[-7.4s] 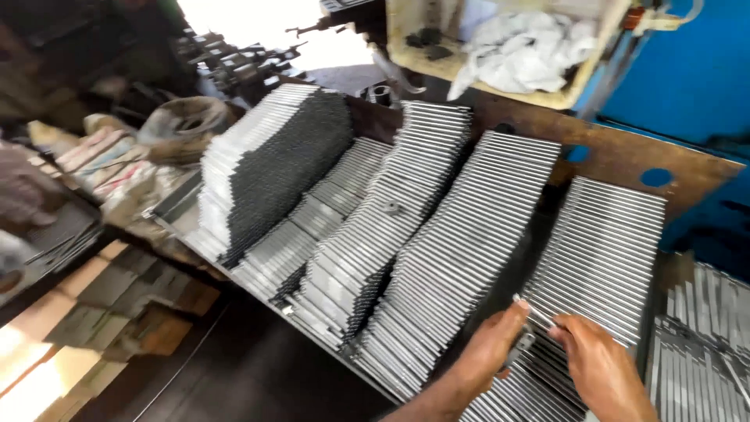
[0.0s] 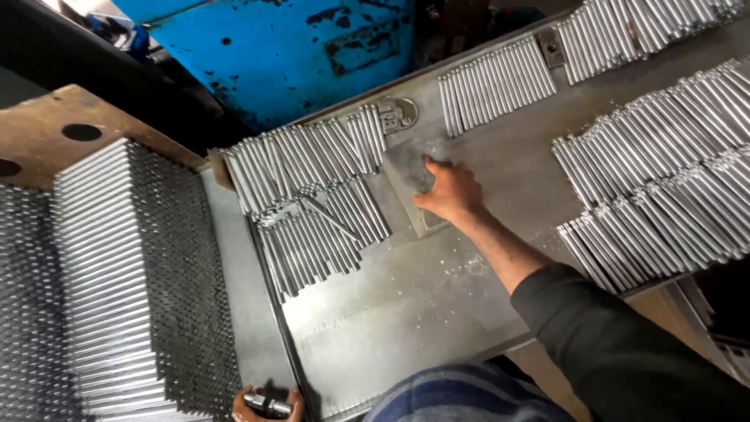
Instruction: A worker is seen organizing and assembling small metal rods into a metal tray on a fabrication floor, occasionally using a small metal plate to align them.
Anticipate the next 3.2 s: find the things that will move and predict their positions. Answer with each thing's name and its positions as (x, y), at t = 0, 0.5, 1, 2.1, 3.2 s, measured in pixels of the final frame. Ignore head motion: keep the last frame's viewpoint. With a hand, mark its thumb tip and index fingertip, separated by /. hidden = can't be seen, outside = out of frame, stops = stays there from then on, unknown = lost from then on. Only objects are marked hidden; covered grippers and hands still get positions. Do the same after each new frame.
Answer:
small metal gauge block: (267, 404) (269, 398) (250, 416) (257, 408) (248, 413)
grey rectangular sponge block: (420, 188) (500, 247) (333, 343) (474, 287) (341, 341)
left hand: (291, 393)/(250, 389) (294, 387)/(251, 381) (275, 401)/(237, 396) (284, 394)/(241, 393) (274, 400)/(234, 397)
right hand: (418, 198)/(425, 157) (489, 265)/(514, 227) (348, 384)/(333, 328) (478, 307)/(481, 257) (365, 372)/(331, 330)

